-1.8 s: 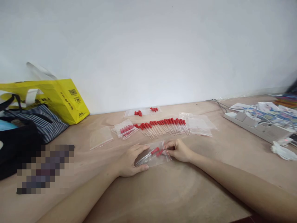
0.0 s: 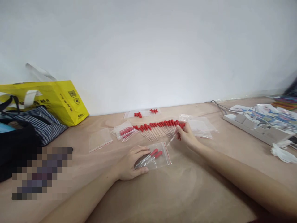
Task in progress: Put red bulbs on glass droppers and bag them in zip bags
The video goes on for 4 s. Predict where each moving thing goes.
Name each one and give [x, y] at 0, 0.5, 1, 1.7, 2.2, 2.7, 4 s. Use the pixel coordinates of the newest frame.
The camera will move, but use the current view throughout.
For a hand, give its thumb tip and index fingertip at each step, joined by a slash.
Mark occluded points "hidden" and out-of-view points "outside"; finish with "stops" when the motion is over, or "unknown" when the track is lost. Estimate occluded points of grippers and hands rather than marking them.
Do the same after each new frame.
glass dropper with red bulb: [176, 134] [159, 154] [155, 158] hidden hidden hidden hidden
glass dropper with red bulb: hidden hidden hidden [155, 130] [152, 126] [179, 137] [167, 151]
right hand: [176, 125]/[178, 122] [168, 145]/[167, 146] [165, 158]/[169, 153] [154, 131]/[155, 131] [151, 126]/[153, 129] [175, 139]/[181, 129] [168, 149]/[169, 148]

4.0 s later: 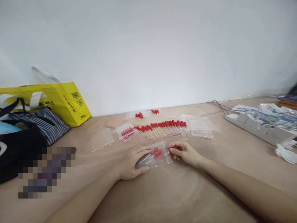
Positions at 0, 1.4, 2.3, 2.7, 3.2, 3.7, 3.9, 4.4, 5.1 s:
glass dropper with red bulb: [168, 151] [152, 156] hidden hidden hidden hidden hidden hidden hidden
glass dropper with red bulb: hidden hidden [179, 124] [179, 134] [177, 136] [170, 140] [162, 146] hidden hidden
left hand: [148, 169]/[153, 151] [148, 169]/[152, 152] [148, 162]/[152, 148] [146, 159]/[149, 146] [147, 164]/[150, 149] stops
right hand: [169, 150]/[170, 148] [168, 148]/[165, 142] [176, 117]/[176, 119] [182, 124]/[182, 124] [183, 127]/[184, 127] [174, 133]/[176, 133] [168, 138]/[171, 138] [161, 152]/[160, 152] [159, 150]/[157, 151]

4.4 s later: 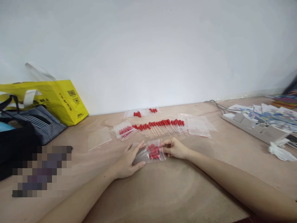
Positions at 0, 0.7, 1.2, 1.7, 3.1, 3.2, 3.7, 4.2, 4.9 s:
clear zip bag: [149, 152] [148, 152] [148, 153] [143, 151] [142, 149] [142, 148] [140, 147] [140, 144] [141, 142]
right hand: [158, 150]/[157, 151] [157, 149]/[155, 150] [160, 149]/[158, 149] [160, 154]/[155, 152] [160, 156]/[153, 152] [159, 157]/[152, 154] [155, 152]/[152, 152] [152, 153]/[154, 153] [151, 149]/[152, 150]

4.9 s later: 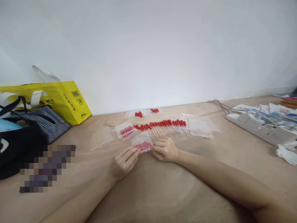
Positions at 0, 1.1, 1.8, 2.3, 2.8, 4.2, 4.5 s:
clear zip bag: [142, 142] [142, 143] [140, 143] [140, 144] [140, 143] [140, 163] [127, 139]
left hand: [138, 154]/[142, 153] [134, 155]/[139, 153] [132, 153]/[137, 152] [137, 154]/[142, 154] [128, 153]/[135, 152] [141, 157]/[135, 157] [125, 133]/[124, 139]
right hand: [152, 150]/[153, 151] [148, 152]/[150, 152] [145, 150]/[146, 151] [143, 153]/[147, 155] [153, 147]/[154, 148] [156, 149]/[156, 149] [156, 149]/[156, 149]

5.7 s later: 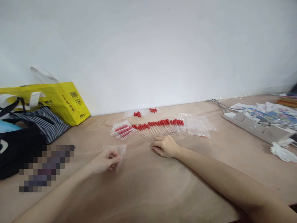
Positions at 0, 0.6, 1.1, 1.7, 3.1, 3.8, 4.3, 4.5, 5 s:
clear zip bag: [117, 157] [143, 153] [138, 152] [137, 153] [138, 152] [141, 152] stops
left hand: [124, 157]/[117, 161] [147, 164]/[147, 142] [148, 163]/[149, 144] unknown
right hand: [154, 148]/[154, 148] [157, 146]/[156, 146] [157, 152]/[154, 152] [156, 158]/[151, 157] [154, 167]/[146, 158] [156, 164]/[150, 157] [165, 123]/[164, 121] [163, 124]/[163, 122] [167, 121]/[166, 123]

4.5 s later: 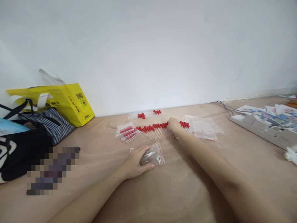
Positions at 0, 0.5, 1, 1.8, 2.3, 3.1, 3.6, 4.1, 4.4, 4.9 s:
glass dropper with red bulb: [172, 126] [172, 129] [162, 145] [151, 154] stops
glass dropper with red bulb: hidden hidden hidden hidden [157, 130] [176, 130] [173, 138] [160, 149] [152, 155] [151, 154]
left hand: [153, 166]/[151, 148] [153, 166]/[151, 148] [153, 166]/[152, 147] [151, 163]/[152, 147] [147, 166]/[151, 153] stops
right hand: [168, 126]/[168, 123] [173, 123]/[171, 125] [165, 143]/[169, 140] [162, 148]/[160, 149] [157, 132]/[157, 131] [174, 128]/[177, 119] [172, 135]/[178, 131] [163, 146]/[166, 147] [161, 151]/[157, 154] [170, 140]/[168, 141]

